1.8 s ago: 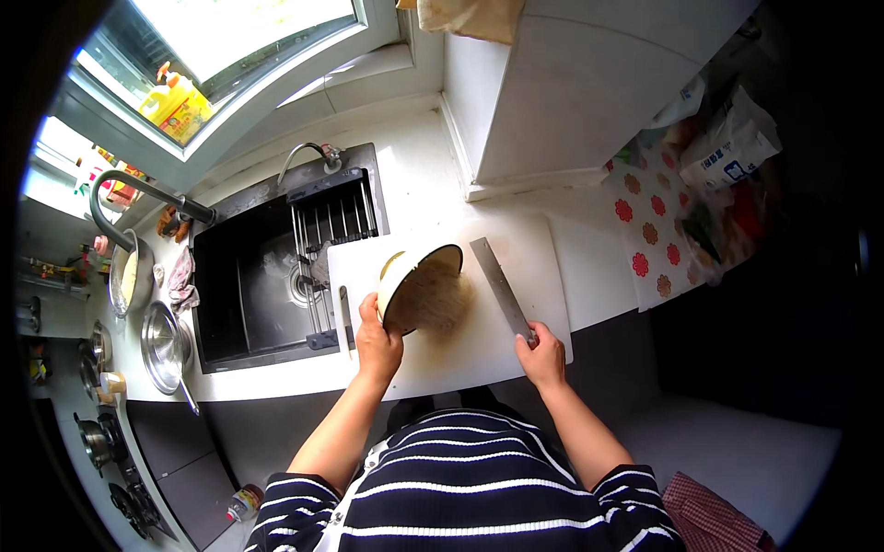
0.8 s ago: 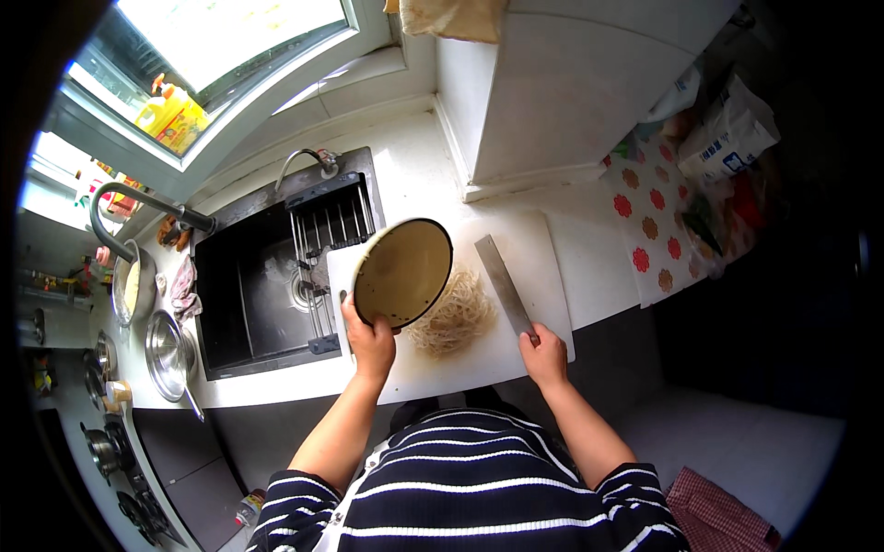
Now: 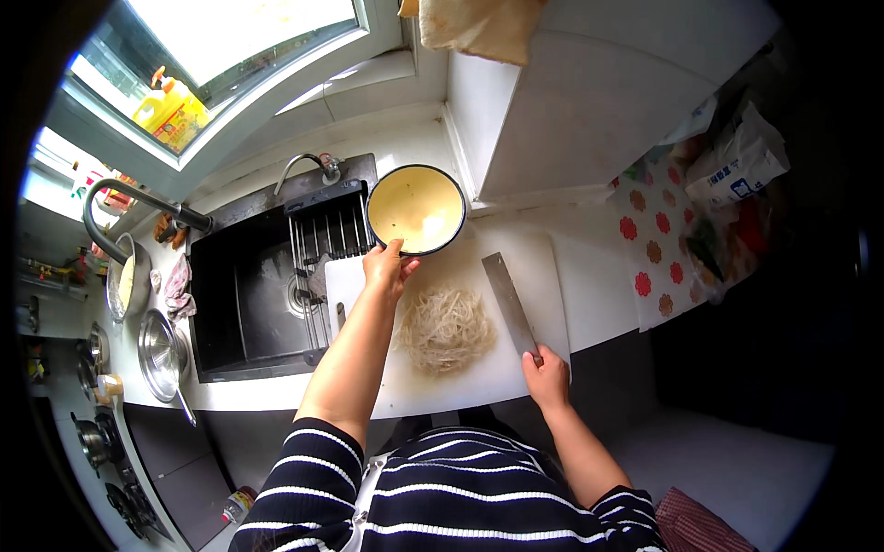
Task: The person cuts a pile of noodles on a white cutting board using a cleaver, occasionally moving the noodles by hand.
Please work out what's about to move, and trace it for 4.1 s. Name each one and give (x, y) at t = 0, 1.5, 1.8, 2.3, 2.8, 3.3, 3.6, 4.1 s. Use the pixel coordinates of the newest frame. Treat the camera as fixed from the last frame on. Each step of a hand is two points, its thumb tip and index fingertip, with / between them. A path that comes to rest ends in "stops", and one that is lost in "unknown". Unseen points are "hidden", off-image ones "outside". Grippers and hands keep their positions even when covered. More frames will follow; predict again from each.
steel cleaver: (511, 306) (472, 298) (466, 297) (449, 304) (449, 300) (458, 290) (469, 282) (450, 310)
left hand: (398, 234)/(399, 240) (455, 341)/(440, 318) (451, 347)/(436, 325) (444, 350)/(432, 325) (439, 334)/(419, 309) (444, 330)/(423, 306) (442, 326)/(422, 304) (441, 349)/(433, 329)
right hand: (527, 355)/(530, 353) (517, 319)/(512, 314) (510, 316)/(506, 312) (499, 327)/(495, 323) (498, 325)/(496, 322) (510, 310)/(506, 305) (516, 312)/(511, 308) (500, 335)/(496, 330)

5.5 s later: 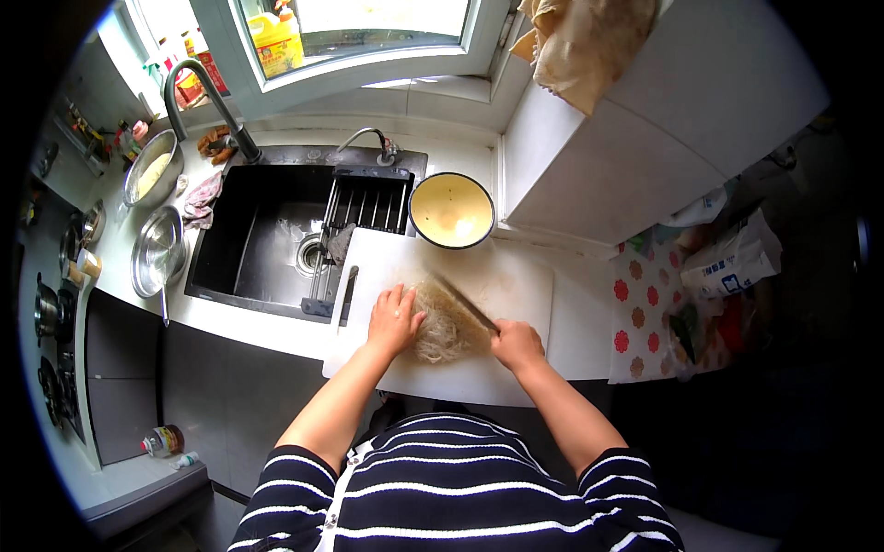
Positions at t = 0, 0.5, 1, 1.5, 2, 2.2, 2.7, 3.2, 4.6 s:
steel cleaver: (464, 302) (492, 295) (483, 294) (478, 298) (458, 304) (447, 308) (433, 315) (426, 321) (446, 304)
left hand: (422, 314)/(413, 290) (437, 307)/(430, 289) (435, 320)/(435, 305) (427, 325)/(429, 310) (427, 328)/(426, 311) (425, 332)/(427, 318) (422, 338)/(425, 325) (413, 343)/(416, 332) (404, 330)/(409, 314)
right hand: (498, 336)/(494, 330) (519, 335)/(517, 333) (512, 335)/(509, 332) (507, 338)/(507, 336) (493, 342)/(490, 333) (484, 346)/(480, 338) (474, 348)/(469, 341) (467, 351)/(462, 344) (475, 345)/(475, 344)

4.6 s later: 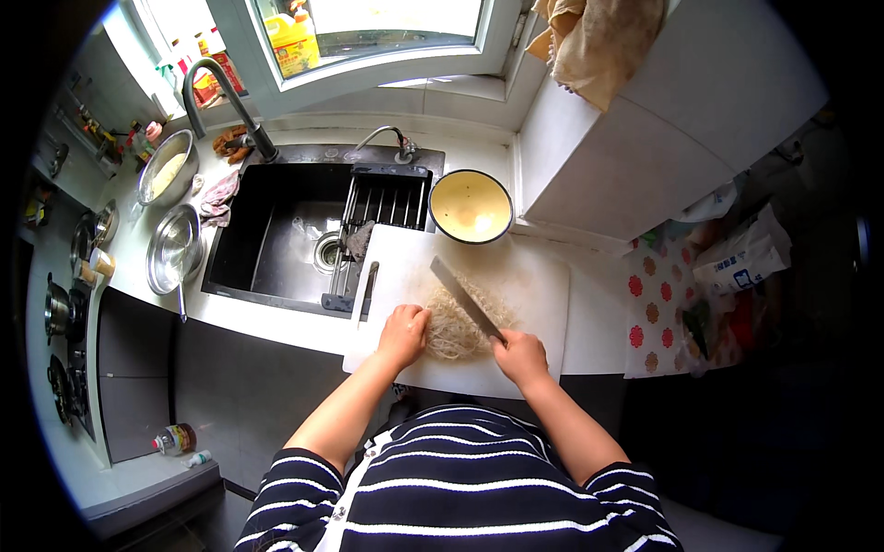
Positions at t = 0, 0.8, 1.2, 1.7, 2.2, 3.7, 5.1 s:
steel cleaver: (466, 299) (436, 307) (437, 306) (433, 310) (428, 313) (457, 307) (466, 298)
left hand: (424, 325)/(428, 310) (419, 333)/(422, 315) (419, 334)/(421, 316) (416, 333)/(418, 316) (408, 334)/(409, 317) (425, 339)/(416, 315) (423, 340)/(414, 317)
right hand: (494, 340)/(494, 339) (478, 343)/(475, 337) (478, 342)/(474, 335) (476, 344)/(471, 337) (473, 345)/(468, 337) (497, 342)/(493, 334) (507, 337)/(502, 330)

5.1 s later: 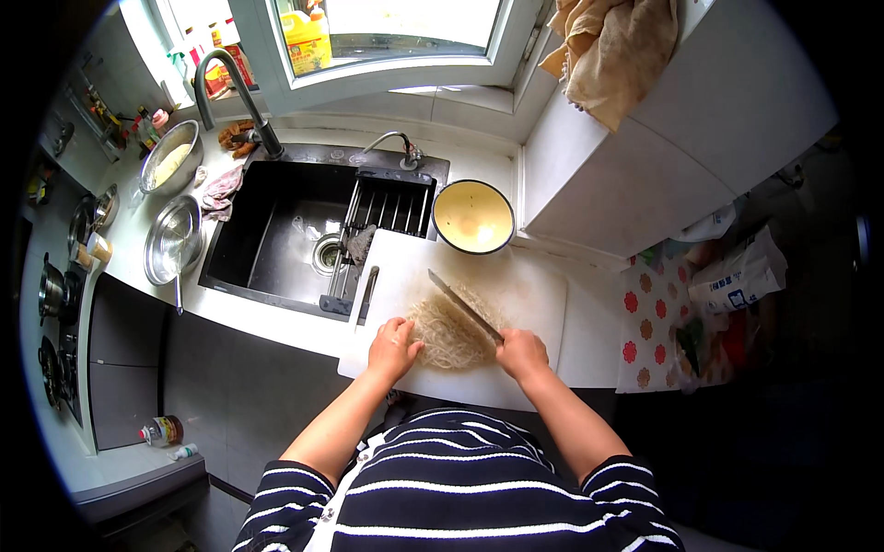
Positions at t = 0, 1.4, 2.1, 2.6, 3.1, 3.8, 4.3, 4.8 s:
steel cleaver: (464, 306) (491, 315) (470, 332) (482, 324) (500, 316) (504, 308) (493, 317) (451, 332)
right hand: (502, 347)/(498, 340) (516, 353)/(516, 353) (503, 366)/(500, 362) (512, 359)/(513, 359) (523, 350)/(523, 350) (528, 348)/(527, 347) (521, 354)/(519, 353) (489, 367)/(488, 366)

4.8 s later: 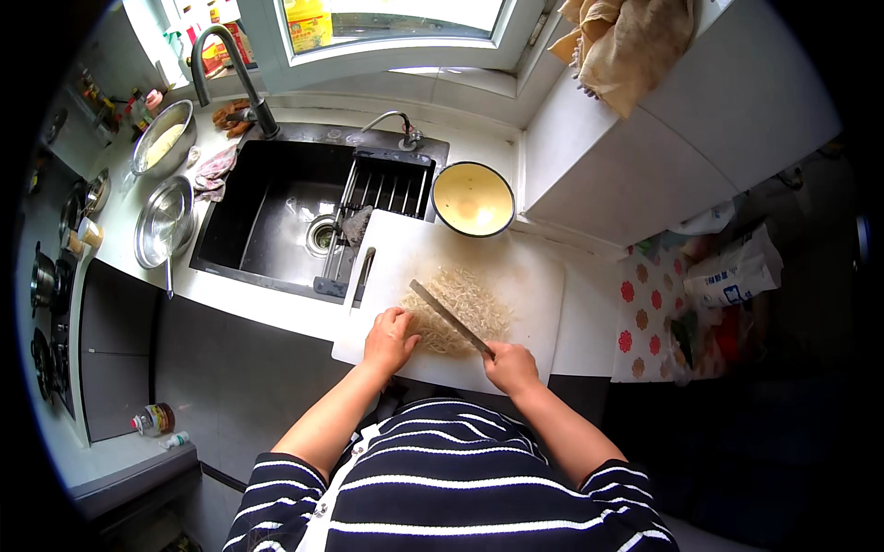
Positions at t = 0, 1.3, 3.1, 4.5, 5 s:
steel cleaver: (447, 316) (430, 310) (406, 305) (394, 317) (404, 306)
left hand: (415, 339)/(410, 315) (405, 327)/(405, 313) (400, 336)/(397, 327) (392, 338)/(389, 336) (401, 335)/(396, 334)
right hand: (486, 353)/(485, 351) (470, 347)/(469, 345) (450, 347)/(445, 342) (440, 356)/(434, 347) (446, 350)/(441, 341)

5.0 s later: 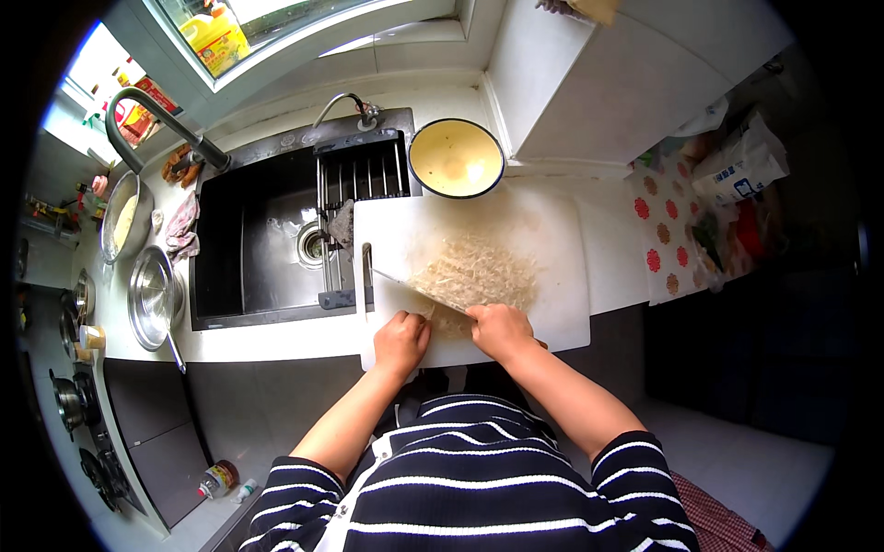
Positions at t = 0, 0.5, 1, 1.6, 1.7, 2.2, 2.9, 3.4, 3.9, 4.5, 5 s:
steel cleaver: (420, 293) (415, 299) (412, 302) (406, 305) (409, 306) (405, 310) (412, 306) (412, 306) (408, 305) (408, 306) (418, 296)
right hand: (478, 324)/(470, 316) (473, 328)/(465, 322) (470, 330)/(463, 325) stops

